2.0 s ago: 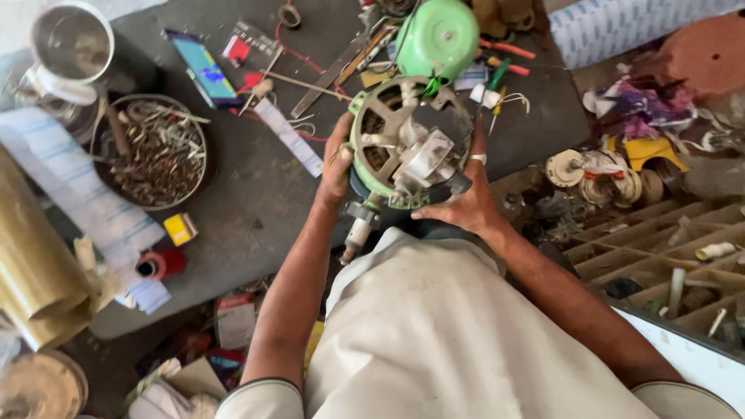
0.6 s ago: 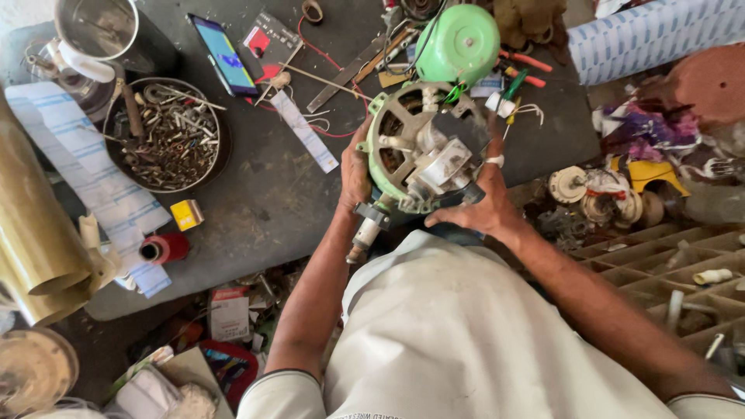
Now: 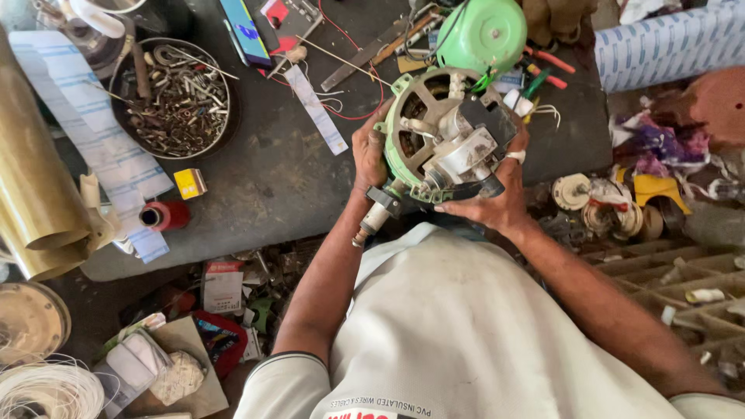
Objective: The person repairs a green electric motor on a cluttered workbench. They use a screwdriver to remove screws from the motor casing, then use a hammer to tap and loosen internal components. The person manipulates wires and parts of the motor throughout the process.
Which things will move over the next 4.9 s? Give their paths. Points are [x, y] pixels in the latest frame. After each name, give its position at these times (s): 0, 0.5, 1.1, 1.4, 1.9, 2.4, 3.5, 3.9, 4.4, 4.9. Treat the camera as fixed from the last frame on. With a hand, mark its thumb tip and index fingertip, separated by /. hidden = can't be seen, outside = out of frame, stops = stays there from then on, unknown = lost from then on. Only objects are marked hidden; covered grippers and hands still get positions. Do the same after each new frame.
green electric motor: [445, 140] [437, 140] [444, 130] [456, 123] [457, 132] [454, 130] [444, 131] [453, 129] [437, 152] [454, 143]
wooden-handled hammer: hidden hidden [500, 129] [551, 235] [497, 252] [485, 256] [477, 233] [618, 161] [591, 124] [624, 80]
left hand: [377, 129]/[396, 103] [374, 127]/[386, 104] [386, 104]/[395, 87] [389, 91]/[413, 74] [399, 101]/[410, 102] [394, 97]/[396, 90] [390, 78]/[390, 110] [384, 108]/[406, 102] [368, 130]/[382, 119] [396, 124]/[395, 114]
right hand: [437, 205]/[504, 114] [523, 142]/[532, 124] [501, 153]/[501, 136] [544, 250]/[524, 229] [486, 259]/[477, 247] [476, 263]/[463, 249] [478, 247]/[472, 233] [633, 165]/[608, 147] [613, 125]/[583, 104] [634, 108]/[608, 92]

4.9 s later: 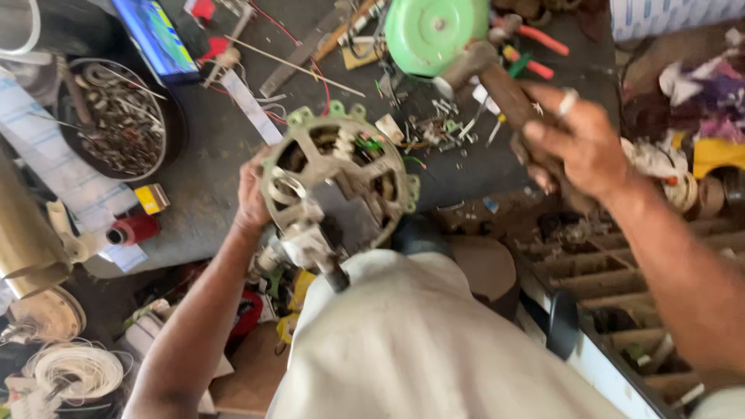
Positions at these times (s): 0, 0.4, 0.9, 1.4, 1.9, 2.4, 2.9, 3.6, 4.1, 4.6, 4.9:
green electric motor: [335, 189] [340, 191] [341, 182] [333, 180] [341, 210] [338, 195] [336, 184] [336, 185] [339, 179] stops
wooden-handled hammer: [512, 111] [484, 187] [531, 137] [501, 155] [539, 215] [463, 281] [476, 219] [490, 199] [479, 211] [522, 193] [516, 203]
left hand: [268, 177]/[284, 154] [270, 163]/[290, 152] [268, 156]/[289, 163] [265, 150]/[282, 161] [265, 221]/[264, 194] [312, 265]/[274, 220] [311, 244]/[266, 233] [309, 241]/[270, 226] [300, 239]/[269, 228] stops
right hand: [519, 149]/[500, 122] [510, 195]/[497, 176] [512, 188]/[506, 180] [510, 189]/[499, 149] [539, 226]/[543, 199] [460, 297]/[486, 259] [496, 248]/[487, 200] [501, 228]/[487, 186] [486, 236]/[476, 197] [532, 220]/[539, 171] [522, 230]/[526, 185]

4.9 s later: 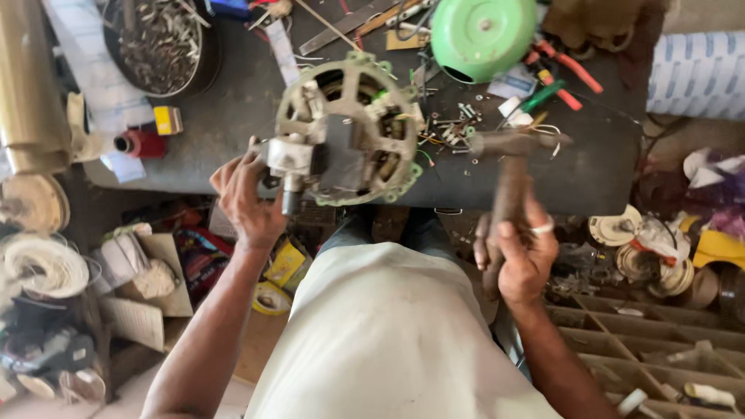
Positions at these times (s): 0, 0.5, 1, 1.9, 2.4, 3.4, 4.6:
wooden-handled hammer: [508, 204] [512, 225] [460, 283] [421, 276] [447, 236] [445, 241] [455, 234]
left hand: [288, 180]/[263, 163] [296, 189]/[261, 161] [290, 205]/[251, 159] [297, 193]/[255, 144] [297, 195]/[257, 148] [299, 194]/[255, 147] [293, 177]/[260, 140]
right hand: [506, 231]/[523, 189] [510, 237]/[528, 193] [467, 274]/[470, 246] [416, 286]/[437, 253] [445, 235]/[459, 222] [441, 241]/[456, 226] [454, 251]/[468, 220]

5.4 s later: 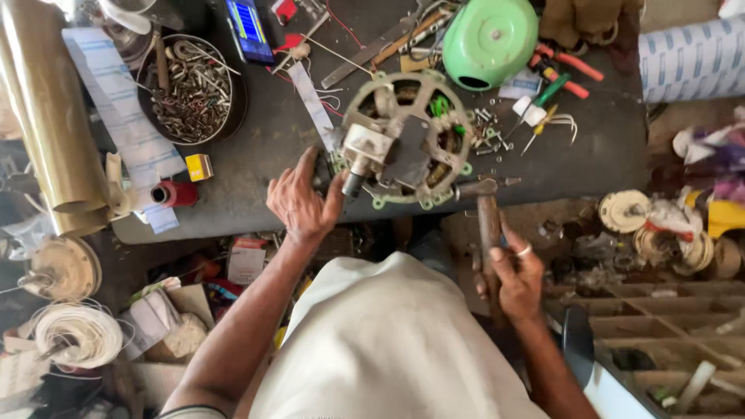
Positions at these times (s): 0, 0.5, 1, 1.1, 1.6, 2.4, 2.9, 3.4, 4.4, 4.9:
green electric motor: [405, 137] [405, 136] [401, 129] [408, 129] [415, 133] [403, 134] [415, 134] [413, 147] [413, 153] [400, 152]
wooden-handled hammer: [490, 233] [489, 237] [487, 238] [506, 235] [485, 242] [471, 253] [472, 258] [462, 269] [455, 270] [452, 264]
left hand: [344, 171]/[313, 145] [339, 167]/[317, 141] [336, 164]/[307, 140] [336, 163]/[310, 146] [334, 160]/[315, 151] [323, 139]/[314, 166] [350, 160]/[328, 154] [346, 146]/[330, 161] [342, 143]/[332, 164] [339, 141]/[319, 149]
right hand: [493, 252]/[495, 223] [485, 257]/[493, 222] [487, 258]/[495, 229] [513, 253]/[515, 229] [481, 259]/[477, 261] [469, 272]/[477, 243] [472, 270]/[469, 250] [465, 280]/[478, 247] [464, 278]/[474, 243] [457, 280]/[471, 244]

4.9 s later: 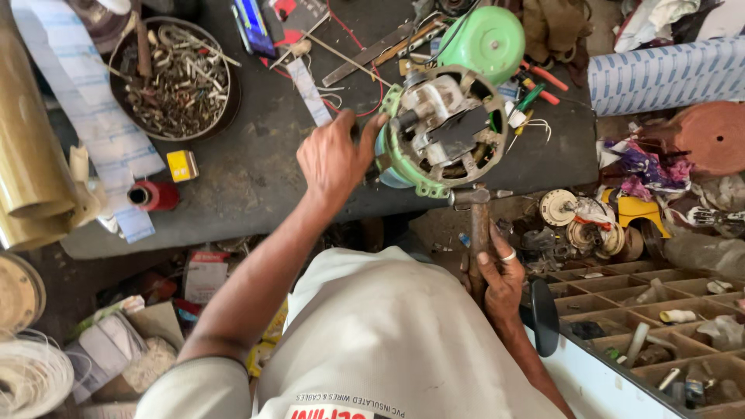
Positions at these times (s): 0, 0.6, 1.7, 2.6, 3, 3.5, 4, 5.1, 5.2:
green electric motor: [440, 130] [435, 125] [425, 136] [441, 137] stops
wooden-handled hammer: [480, 239] [478, 227] [562, 123] [556, 138] stops
left hand: [382, 118]/[354, 128] [421, 187]/[413, 188] [416, 194]/[414, 191] [446, 193]/[418, 188] [443, 194]/[423, 192] stops
right hand: [481, 255]/[488, 223] [480, 250]/[486, 222] [550, 141]/[558, 112] [514, 94]/[495, 81] [519, 104]/[513, 99] [525, 102]/[503, 112] [520, 110]/[513, 104] [528, 119]/[539, 112] [528, 121]/[535, 114]

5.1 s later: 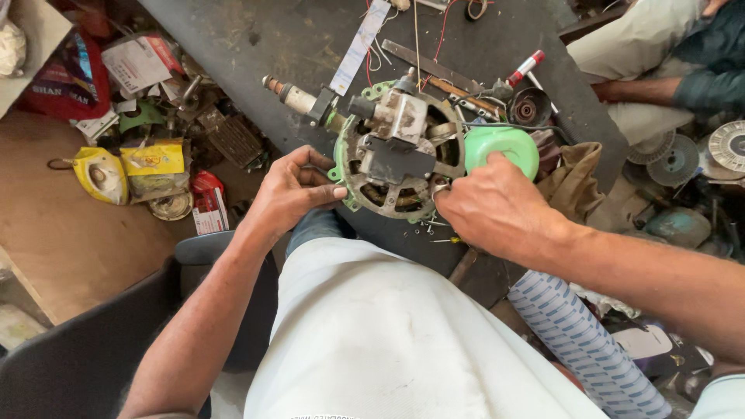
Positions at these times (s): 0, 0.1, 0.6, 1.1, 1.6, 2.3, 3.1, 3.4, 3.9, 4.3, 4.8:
green electric motor: [398, 151] [396, 153] [397, 153] [396, 151] [400, 151] [401, 152] [400, 159] [402, 160] [396, 156] [385, 153] [379, 155]
green motor wires: hidden hidden hidden hidden hidden [443, 185] [452, 200] [442, 204] [464, 196] [442, 206] [425, 208]
left hand: [341, 190]/[332, 171] [341, 190]/[332, 171] [342, 191]/[332, 174] [345, 191]/[336, 169] [349, 189]/[340, 168] [347, 191]/[339, 169] [344, 195]/[337, 174] [346, 194]/[338, 176] [339, 193]/[332, 176] [331, 191]/[323, 173] [324, 188]/[319, 172]
right hand: [459, 208]/[470, 212] [458, 210]/[466, 211] [468, 204]/[469, 197] [470, 192]/[457, 180] [473, 209]/[470, 194] [459, 200]/[448, 185] [466, 195]/[469, 192] [448, 211]/[448, 208] [461, 192]/[479, 174] [441, 201]/[432, 187] [419, 213]/[415, 205]

